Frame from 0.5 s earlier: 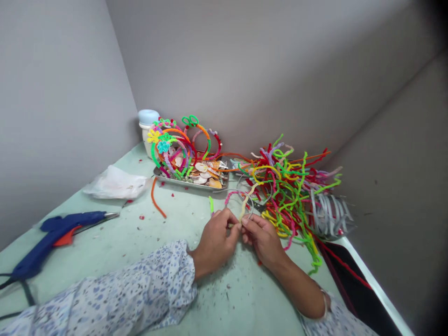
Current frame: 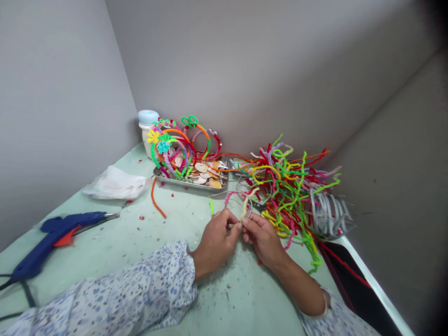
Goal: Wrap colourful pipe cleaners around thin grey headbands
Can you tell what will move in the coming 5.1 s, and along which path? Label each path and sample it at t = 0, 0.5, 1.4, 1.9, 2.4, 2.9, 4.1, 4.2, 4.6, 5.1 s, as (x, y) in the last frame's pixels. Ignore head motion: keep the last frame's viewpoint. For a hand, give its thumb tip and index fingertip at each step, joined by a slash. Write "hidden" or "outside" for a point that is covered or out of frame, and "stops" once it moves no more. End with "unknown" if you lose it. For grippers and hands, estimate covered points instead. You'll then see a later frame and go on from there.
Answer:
pale yellow pipe cleaner: (246, 203) (246, 203) (246, 203) (243, 203) (243, 204) (243, 207) (251, 199) (256, 200) (257, 201) (263, 208)
right hand: (243, 219)/(242, 227) (243, 219)/(242, 225) (244, 218)/(242, 226) (246, 214)/(244, 224) (250, 216)/(248, 212) (243, 221)/(239, 218) (242, 222)/(239, 221) stops

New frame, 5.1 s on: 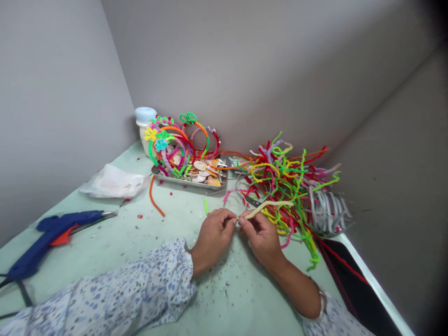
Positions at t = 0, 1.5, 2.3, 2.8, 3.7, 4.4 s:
pale yellow pipe cleaner: (262, 206) (262, 211) (263, 218) stops

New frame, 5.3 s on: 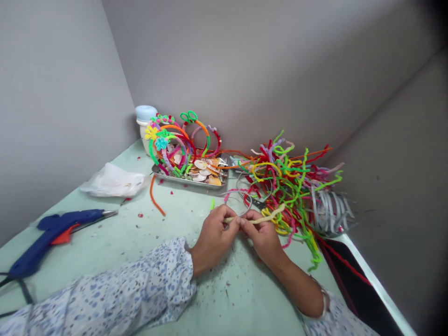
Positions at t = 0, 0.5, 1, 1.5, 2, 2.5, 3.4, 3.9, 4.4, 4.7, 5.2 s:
pale yellow pipe cleaner: (262, 219) (262, 219) (261, 219) (261, 218) (255, 209) (252, 209) (248, 205) (246, 202) stops

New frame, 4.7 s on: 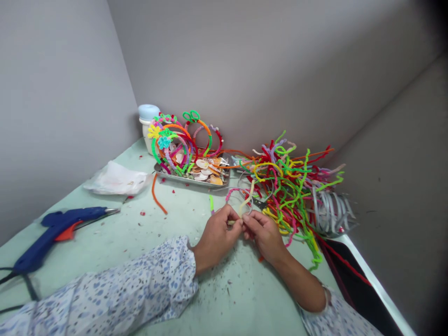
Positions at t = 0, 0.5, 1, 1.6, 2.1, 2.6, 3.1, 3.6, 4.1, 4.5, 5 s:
right hand: (243, 216)/(244, 226) (244, 216)/(245, 225) (244, 217)/(243, 222) (245, 216)/(243, 221) (245, 216)/(243, 222) (245, 216)/(243, 222) (245, 216)/(243, 221) (244, 215)/(242, 218) (244, 215)/(243, 217) (244, 214)/(243, 219) (246, 211)/(250, 211)

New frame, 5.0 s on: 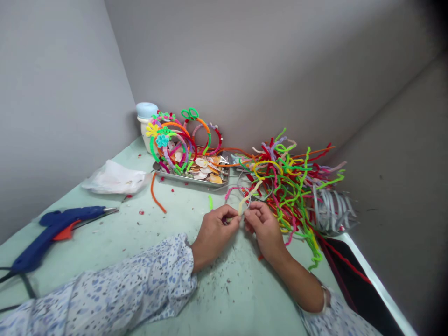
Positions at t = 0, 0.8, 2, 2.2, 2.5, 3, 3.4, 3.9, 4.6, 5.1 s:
pale yellow pipe cleaner: (245, 199) (249, 202) (243, 204) (243, 204) (243, 204) (263, 216) (258, 206) (266, 213) (267, 215) (263, 212)
right hand: (246, 210)/(249, 209) (244, 213)/(242, 210) (239, 220)/(238, 217) (240, 220)/(238, 219) (239, 220)/(239, 220) (242, 219)/(241, 220) (240, 218)/(238, 214) (244, 218)/(241, 216) (242, 218)/(243, 221) (243, 215)/(245, 219)

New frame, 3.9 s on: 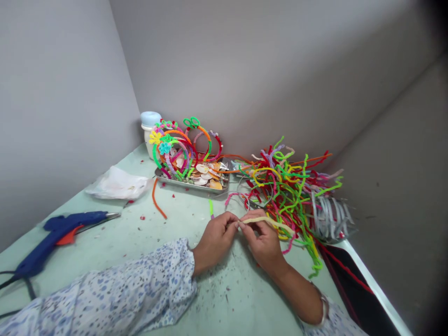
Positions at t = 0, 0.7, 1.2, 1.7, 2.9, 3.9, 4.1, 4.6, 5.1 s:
pale yellow pipe cleaner: (265, 219) (266, 221) (262, 218) (258, 218) (256, 219) stops

